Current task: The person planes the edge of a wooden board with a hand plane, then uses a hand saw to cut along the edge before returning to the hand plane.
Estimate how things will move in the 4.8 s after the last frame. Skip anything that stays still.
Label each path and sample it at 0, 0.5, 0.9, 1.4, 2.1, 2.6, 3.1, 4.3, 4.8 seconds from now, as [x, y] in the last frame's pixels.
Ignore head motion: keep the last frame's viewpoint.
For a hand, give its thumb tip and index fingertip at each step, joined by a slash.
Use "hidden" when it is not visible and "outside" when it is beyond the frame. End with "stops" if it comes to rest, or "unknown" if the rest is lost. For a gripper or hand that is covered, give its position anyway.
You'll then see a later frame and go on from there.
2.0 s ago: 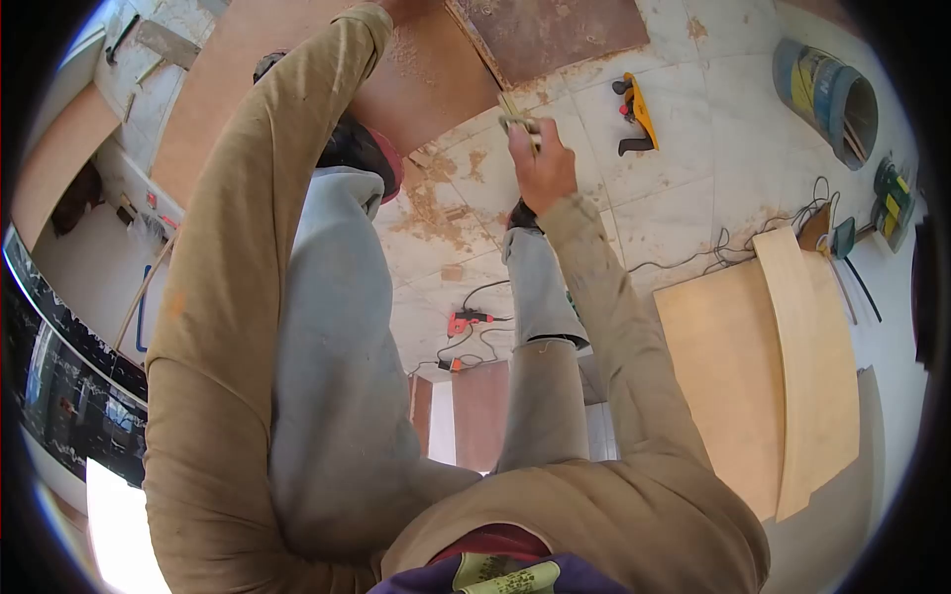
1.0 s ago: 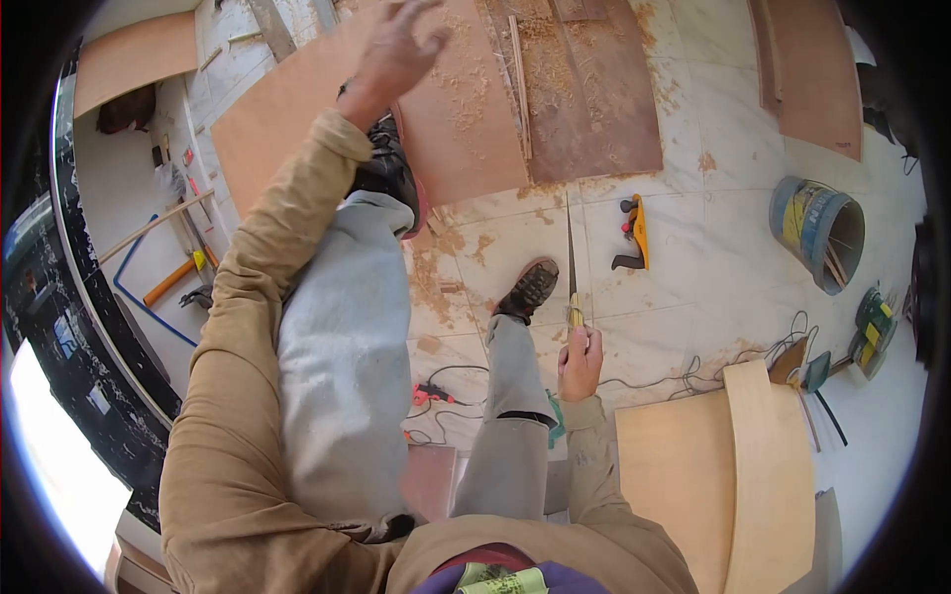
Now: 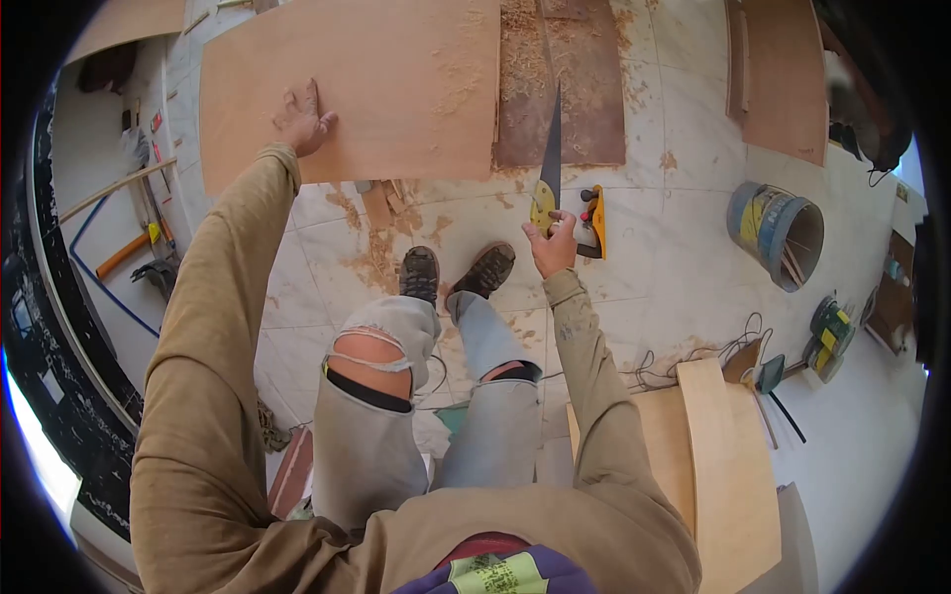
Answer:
hand saw with yellow handle: [550, 171] [561, 93] stops
large plywood board: [357, 89] [368, 90] [335, 123] [317, 140] [340, 150] [364, 147] [380, 144] [369, 161] [369, 161]
left hand: [332, 114]/[309, 81] [327, 118]/[303, 91] [331, 114]/[302, 92] [288, 185]/[294, 149] [257, 185]/[273, 147] [406, 106]/[395, 70] [429, 72]/[419, 50] unknown
right hand: [527, 225]/[555, 213] [554, 126]/[572, 119] [470, 118]/[485, 87] [474, 112]/[484, 86] [489, 109]/[481, 95] [528, 134]/[525, 121] [573, 259]/[579, 242] unknown

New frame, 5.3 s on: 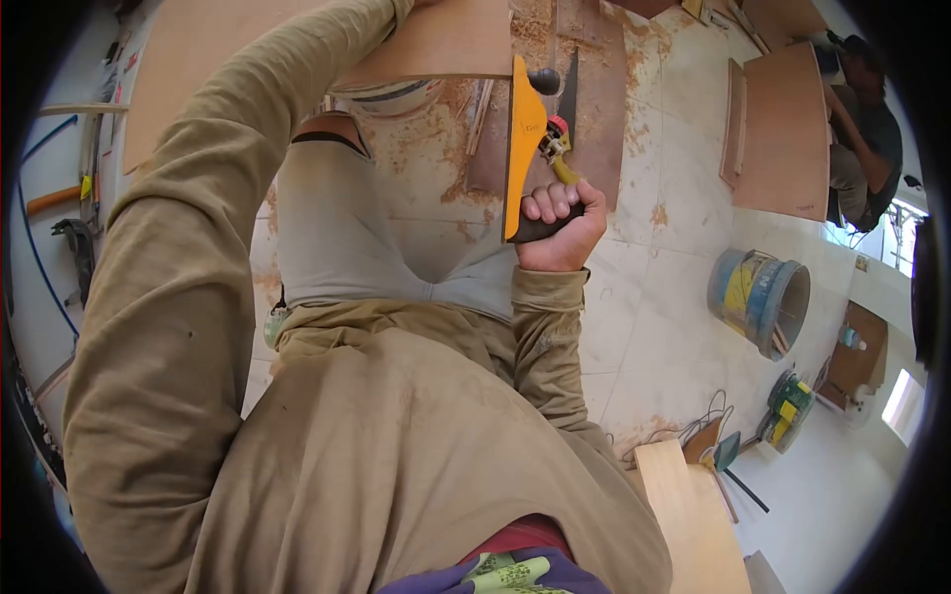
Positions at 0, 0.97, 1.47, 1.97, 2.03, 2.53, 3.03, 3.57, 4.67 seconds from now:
yellow hand plane: hidden hidden hidden [523, 35] [525, 47] [520, 95] [519, 71] [516, 158] [521, 72]

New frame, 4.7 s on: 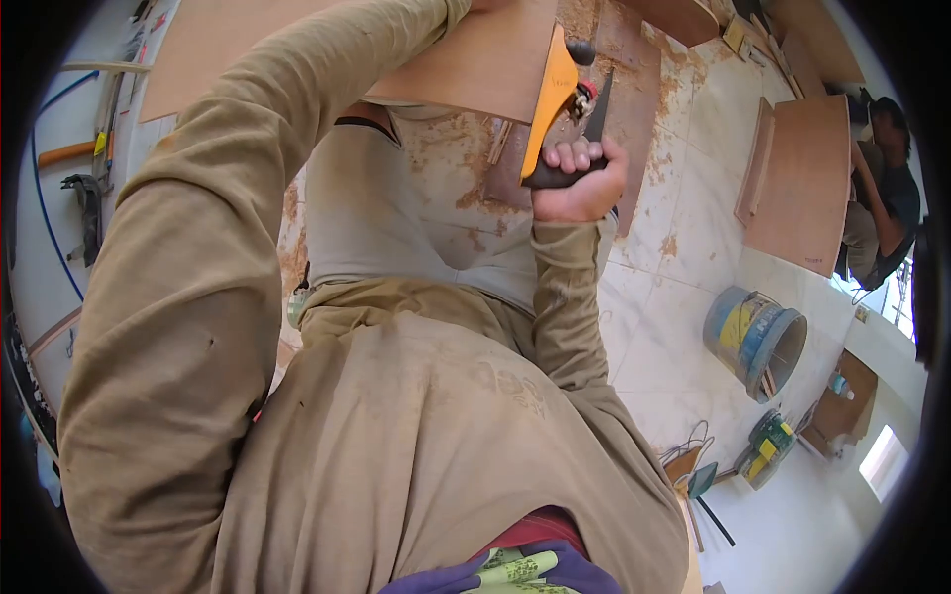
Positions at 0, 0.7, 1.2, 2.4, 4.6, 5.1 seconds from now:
yellow hand plane: [557, 101] [550, 115] [543, 137] [571, 52] hidden hidden
right hand: [612, 139]/[599, 160] [602, 164]/[587, 186] [596, 174]/[579, 194] [593, 41]/[581, 63] unknown

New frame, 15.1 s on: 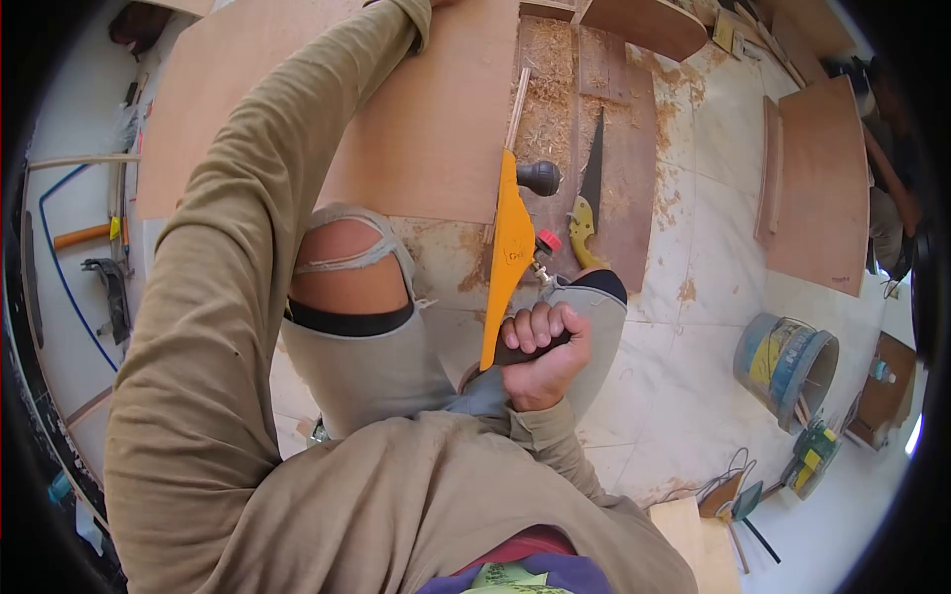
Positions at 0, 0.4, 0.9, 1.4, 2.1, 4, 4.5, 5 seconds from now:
yellow hand plane: [514, 252] [527, 144] [526, 105] [532, 28] [525, 105] [537, 176] [530, 133] [522, 90]
right hand: [577, 286]/[562, 311] [588, 192]/[576, 219] [589, 149]/[578, 175] [591, 59]/[585, 79] [583, 155]/[575, 181] [584, 229]/[572, 249] unknown

